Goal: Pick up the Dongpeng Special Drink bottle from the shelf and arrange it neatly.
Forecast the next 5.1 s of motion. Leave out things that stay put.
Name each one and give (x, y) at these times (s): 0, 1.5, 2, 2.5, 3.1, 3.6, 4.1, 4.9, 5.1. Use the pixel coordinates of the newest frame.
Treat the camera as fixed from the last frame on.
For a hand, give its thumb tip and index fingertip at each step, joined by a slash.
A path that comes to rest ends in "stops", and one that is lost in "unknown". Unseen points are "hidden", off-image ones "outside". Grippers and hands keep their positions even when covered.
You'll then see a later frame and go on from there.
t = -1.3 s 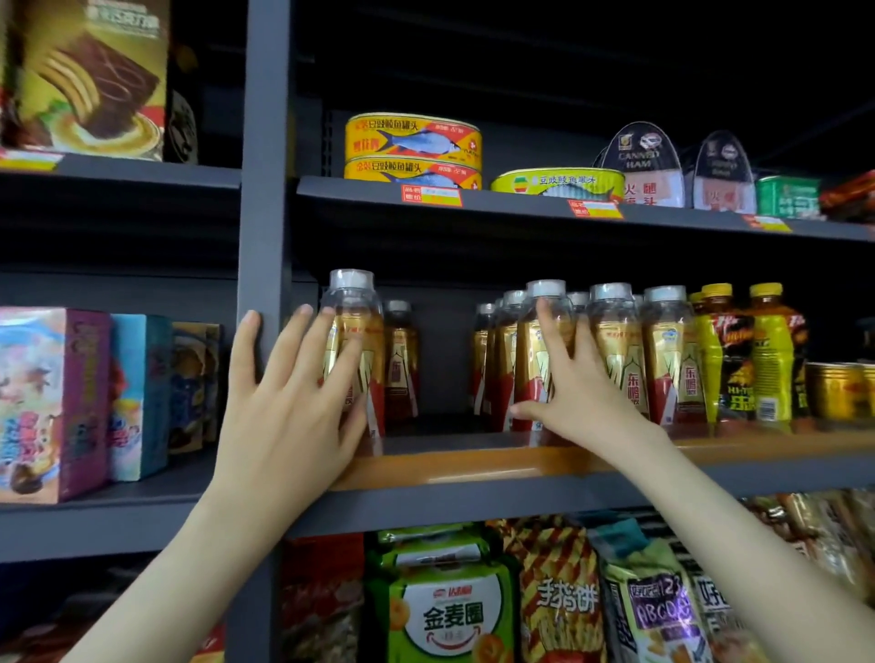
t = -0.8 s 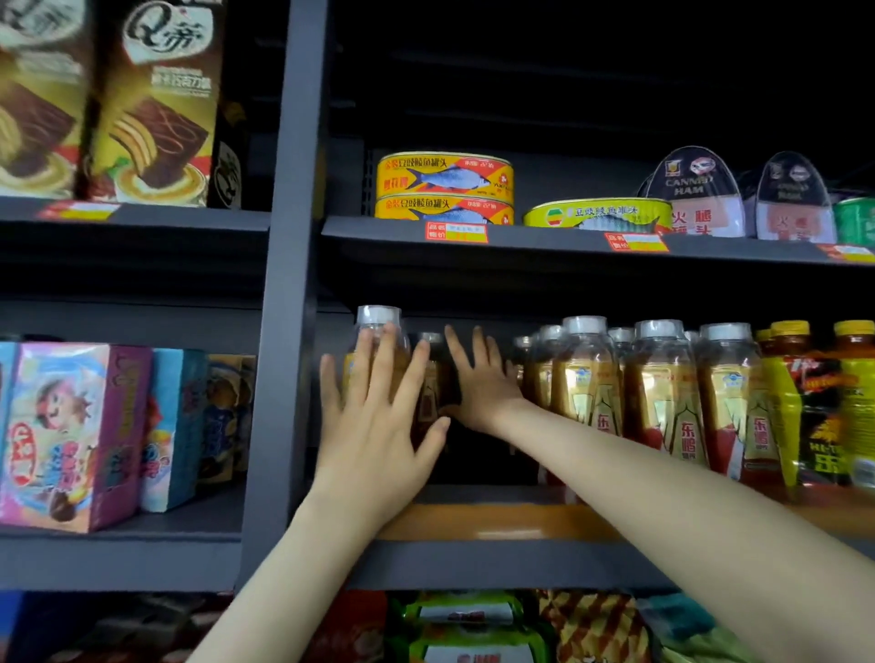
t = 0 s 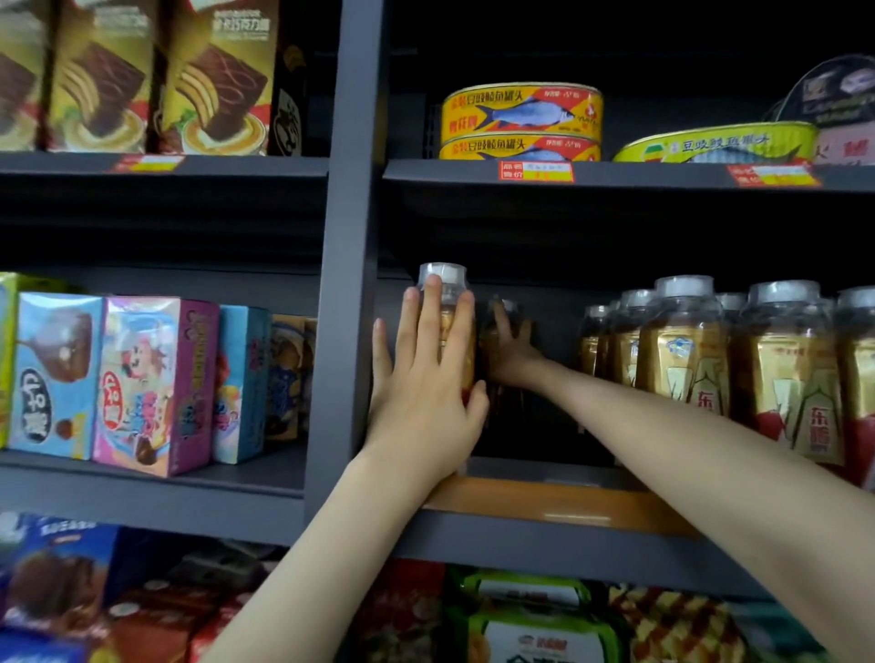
gold and red Dongpeng drink bottle: (503, 362) hidden hidden hidden hidden hidden hidden outside (644, 348)

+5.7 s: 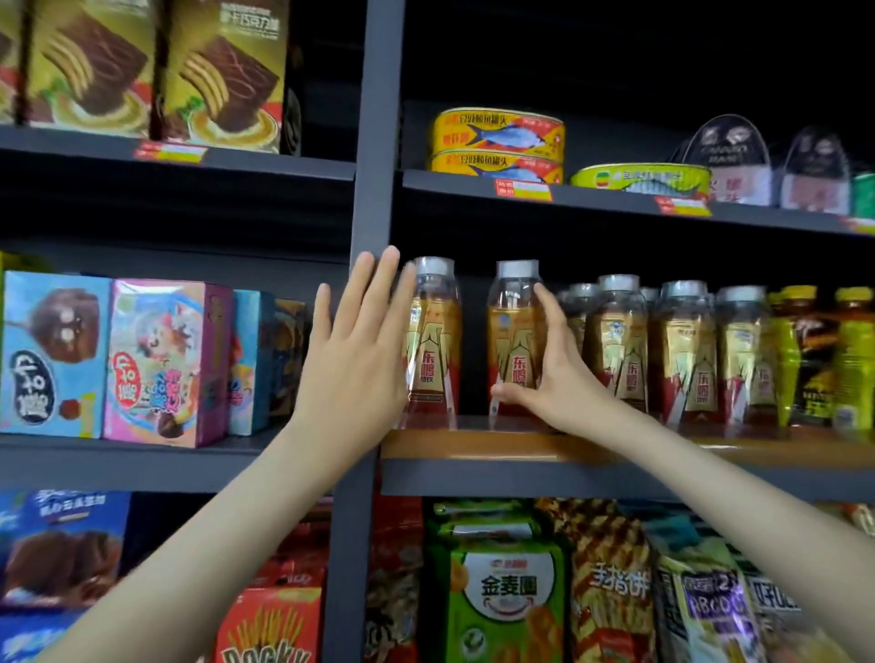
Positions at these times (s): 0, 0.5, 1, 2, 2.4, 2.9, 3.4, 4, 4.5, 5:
gold and red Dongpeng drink bottle: (517, 344) (522, 346) (500, 348) (500, 339) stops
gold and red Dongpeng drink bottle: (432, 344) (432, 344) (432, 344) (432, 344) (433, 344) (576, 377) outside hidden hidden hidden
left hand: (382, 340)/(404, 265) (418, 325)/(409, 250) (419, 326)/(403, 267) (399, 316)/(402, 253) (385, 354)/(403, 289) (660, 468)/(568, 353) outside unknown
right hand: (490, 387)/(536, 280) (493, 401)/(506, 284) (477, 380)/(485, 298) (450, 296)/(468, 246) (402, 359)/(444, 256) (555, 464)/(689, 368) outside unknown

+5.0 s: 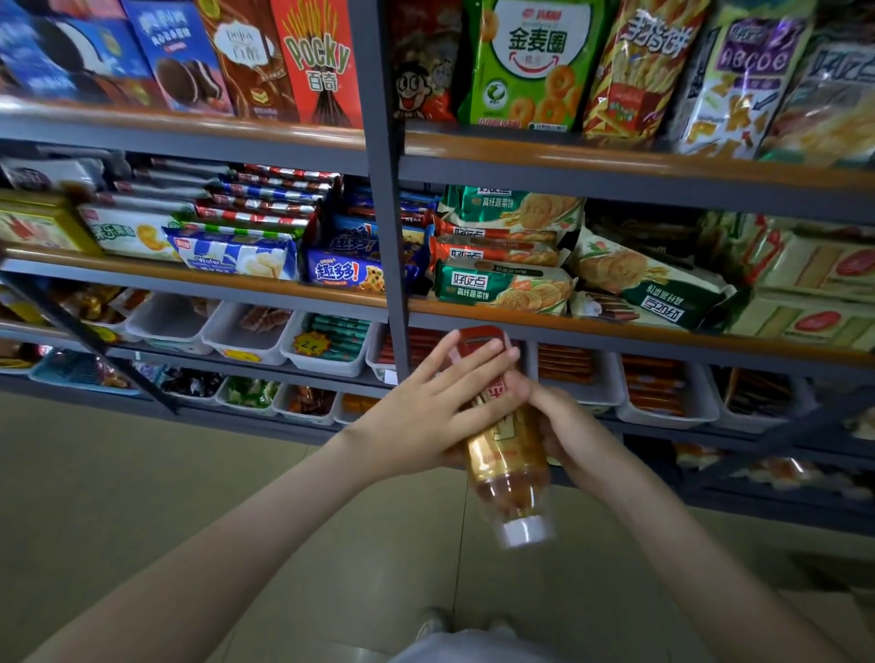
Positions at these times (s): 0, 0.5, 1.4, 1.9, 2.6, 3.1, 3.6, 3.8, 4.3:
gold and red Dongpeng drink bottle: (500, 435) (522, 399) (533, 374) (577, 345) outside outside outside outside outside
left hand: (484, 450)/(522, 377) (557, 396)/(504, 372) (554, 402)/(514, 336) (559, 394)/(547, 285) outside outside outside outside outside
right hand: (508, 370)/(481, 372) (523, 394)/(558, 324) (531, 380)/(605, 289) (565, 360)/(670, 255) outside unknown

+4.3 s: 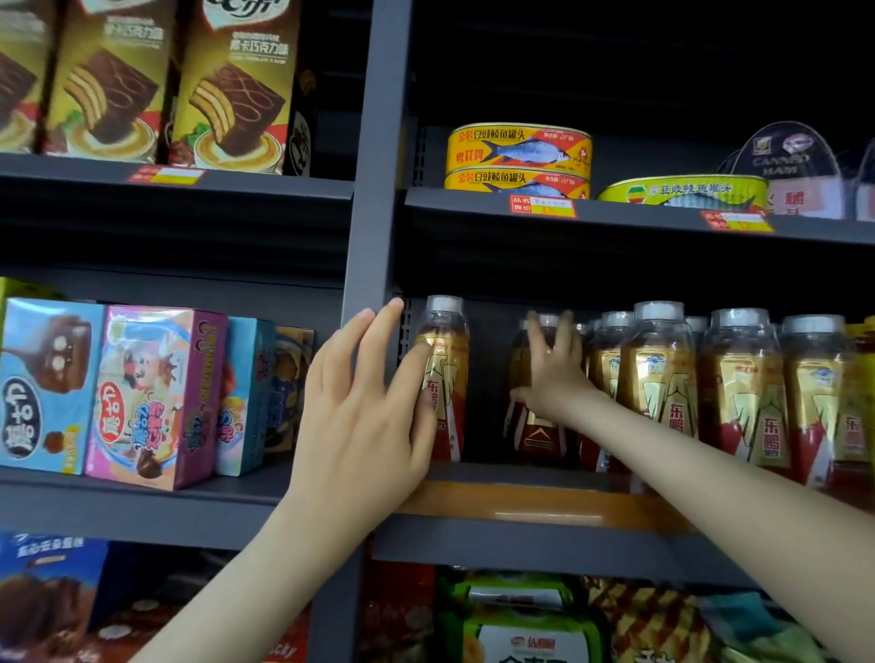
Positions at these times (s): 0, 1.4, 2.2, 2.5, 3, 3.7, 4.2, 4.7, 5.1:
gold and red Dongpeng drink bottle: (443, 380) outside hidden hidden hidden hidden hidden outside (563, 388)
left hand: (418, 384)/(407, 345) outside/(742, 624) unknown

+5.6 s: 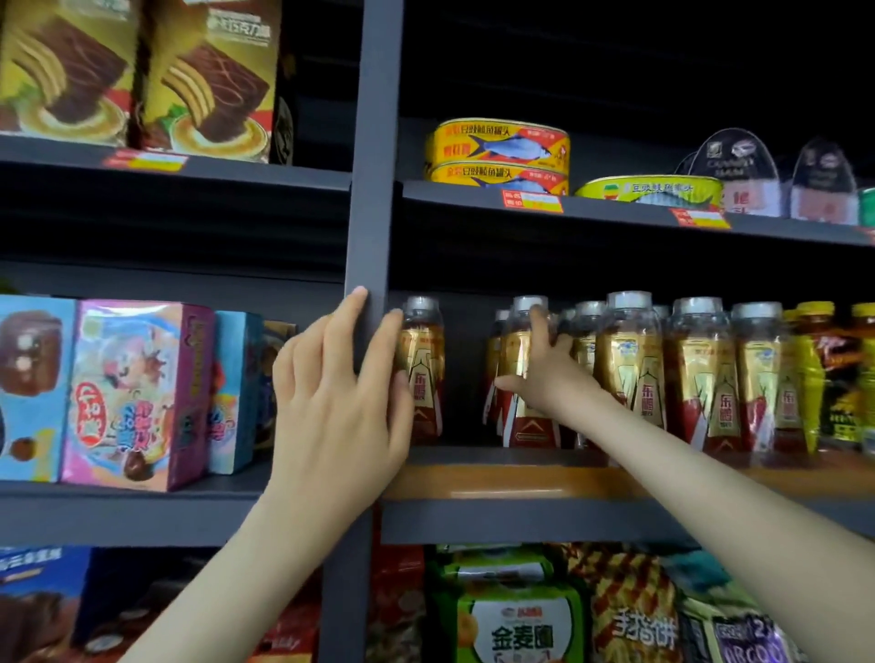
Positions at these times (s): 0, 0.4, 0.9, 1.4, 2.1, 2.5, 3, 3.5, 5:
gold and red Dongpeng drink bottle: (420, 370) (420, 371) (443, 358) (555, 314) hidden hidden hidden hidden hidden
left hand: (389, 367)/(376, 312) (390, 348)/(378, 276) (389, 355)/(389, 285) (553, 411)/(512, 316) unknown
right hand: (501, 379)/(536, 304) (390, 366)/(411, 295) (419, 356)/(416, 280) (521, 388)/(516, 283) unknown

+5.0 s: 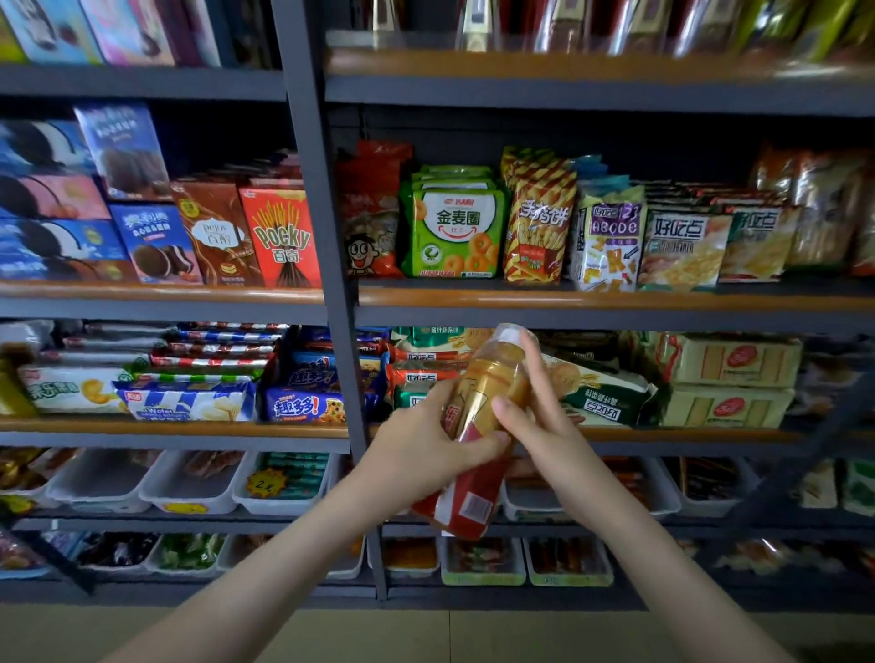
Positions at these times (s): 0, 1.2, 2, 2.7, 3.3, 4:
gold and red Dongpeng drink bottle: (480, 432) outside outside stops
gold and red Dongpeng drink bottle: (384, 14) (384, 14) (384, 14) (384, 14) (386, 2) outside
left hand: (508, 432)/(477, 379) outside outside outside outside outside
right hand: (490, 399)/(526, 319) outside outside outside outside outside

